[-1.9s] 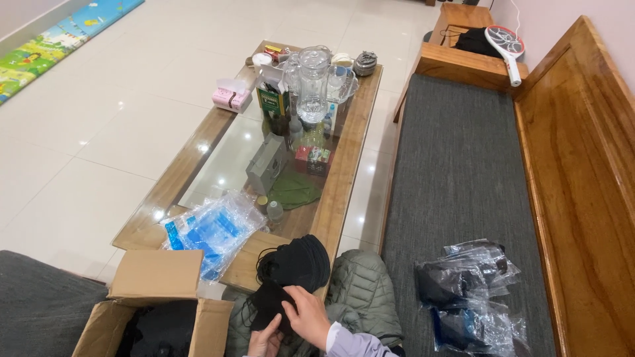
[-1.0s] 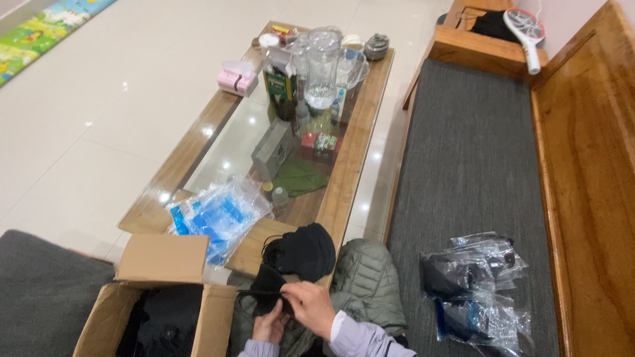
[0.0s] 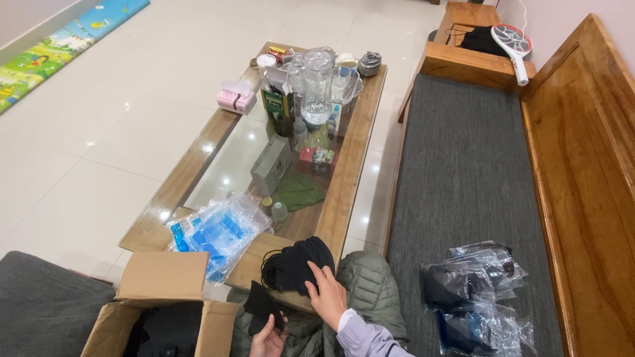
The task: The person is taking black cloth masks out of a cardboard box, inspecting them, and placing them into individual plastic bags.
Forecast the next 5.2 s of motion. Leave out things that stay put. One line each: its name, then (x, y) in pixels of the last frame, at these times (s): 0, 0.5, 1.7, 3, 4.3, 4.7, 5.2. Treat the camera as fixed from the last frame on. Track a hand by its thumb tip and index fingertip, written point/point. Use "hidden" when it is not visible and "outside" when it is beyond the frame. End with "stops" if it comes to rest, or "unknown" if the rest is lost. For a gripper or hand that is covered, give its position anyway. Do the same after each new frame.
stack of black cloth masks: (306, 261) (306, 261) (306, 261) (299, 269) (300, 282) stops
black cloth mask: (262, 306) (265, 308) (284, 275) hidden hidden hidden hidden
left hand: (272, 312)/(281, 309) (276, 310)/(275, 315) (282, 312)/(283, 303) (287, 288)/(286, 279) (290, 289)/(290, 262) (284, 294)/(291, 267) (285, 293)/(294, 264)
right hand: (307, 280)/(308, 260) (307, 280)/(309, 261) (296, 279)/(298, 272) (305, 272)/(329, 239) (305, 287)/(299, 267) stops

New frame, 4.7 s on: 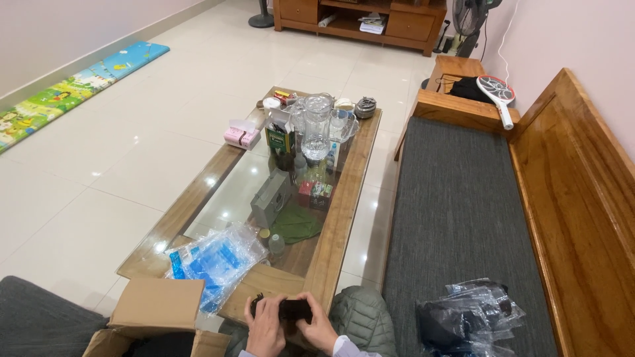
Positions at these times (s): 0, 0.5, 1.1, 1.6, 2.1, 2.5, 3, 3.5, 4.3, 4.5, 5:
stack of black cloth masks: (294, 310) (298, 309) (300, 309) (302, 306) (301, 303) (292, 312) (291, 309) (308, 303) (311, 303) (329, 292) (333, 293)
clear plastic bag with blue stripe: hidden hidden hidden hidden hidden hidden hidden hidden (236, 250) (273, 274) (285, 298)
left hand: (277, 326)/(286, 298) (279, 326)/(289, 295) (282, 325)/(292, 297) (284, 323)/(298, 295) (293, 316)/(285, 285) (283, 302)/(281, 292) (276, 301)/(292, 293) (262, 284)/(247, 263) (239, 279)/(248, 258) (273, 302)/(283, 283) (301, 305)/(292, 299)
right hand: (301, 320)/(295, 302) (302, 319)/(297, 299) (303, 321)/(299, 296) (304, 315)/(299, 297) (304, 310)/(303, 295) (298, 321)/(295, 302) (297, 320)/(301, 293) (314, 308)/(314, 292) (319, 308)/(318, 295) (335, 299)/(336, 288) (339, 297)/(339, 288)

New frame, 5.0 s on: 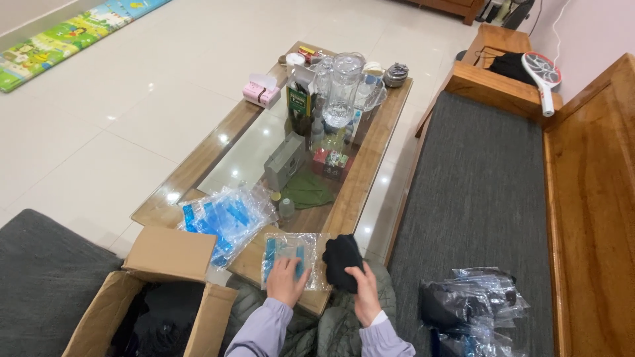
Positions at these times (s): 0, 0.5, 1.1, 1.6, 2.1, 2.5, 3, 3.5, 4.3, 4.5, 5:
stack of black cloth masks: (343, 263) (334, 267) (337, 265) (334, 265) (343, 266) (348, 265) (338, 268) (334, 267) (326, 271) (323, 267) (320, 277)
left hand: (309, 270)/(300, 262) (309, 264)/(299, 265) (308, 267)/(311, 260) (303, 267)/(309, 259) (306, 266)/(304, 254) (298, 266)/(301, 257) (293, 276)/(314, 252) (310, 268)/(306, 256) (313, 272)/(315, 269) (320, 278)/(322, 274) (298, 278)/(284, 259)
right hand: (348, 268)/(349, 259) (337, 272)/(337, 266) (341, 271)/(341, 265) (339, 270)/(338, 264) (347, 270)/(345, 263) (352, 272)/(351, 260) (342, 272)/(347, 264) (337, 271)/(338, 268) (325, 273)/(323, 259) (324, 266)/(322, 259) (326, 267)/(320, 268)

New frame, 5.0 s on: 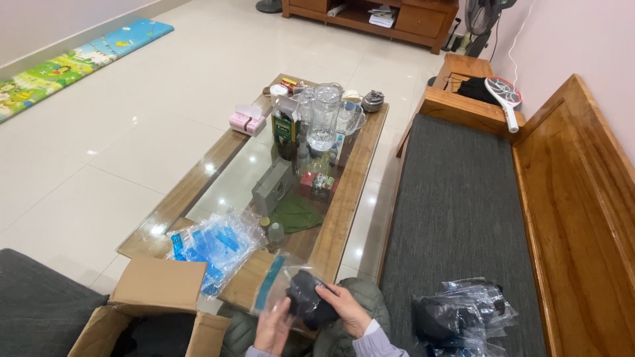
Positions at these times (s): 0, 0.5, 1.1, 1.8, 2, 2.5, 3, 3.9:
stack of black cloth masks: (312, 298) (306, 291) (273, 300) (299, 298) (302, 299) (307, 294) (423, 336) hidden
clear plastic bag with blue stripe: (293, 292) (301, 291) (279, 295) (299, 297) (302, 298) (307, 292) (425, 333) hidden
left hand: (290, 300)/(275, 283) (297, 302)/(298, 292) (264, 301)/(275, 293) (292, 308)/(288, 283) (291, 305)/(289, 288) (293, 301)/(289, 284) (278, 303)/(277, 289) (275, 306)/(278, 296)
right hand: (317, 287)/(311, 289) (311, 294)/(313, 278) (312, 293)/(341, 258) (305, 312)/(303, 284) (305, 308)/(305, 283) (319, 299)/(320, 283) (428, 347)/(443, 348) unknown

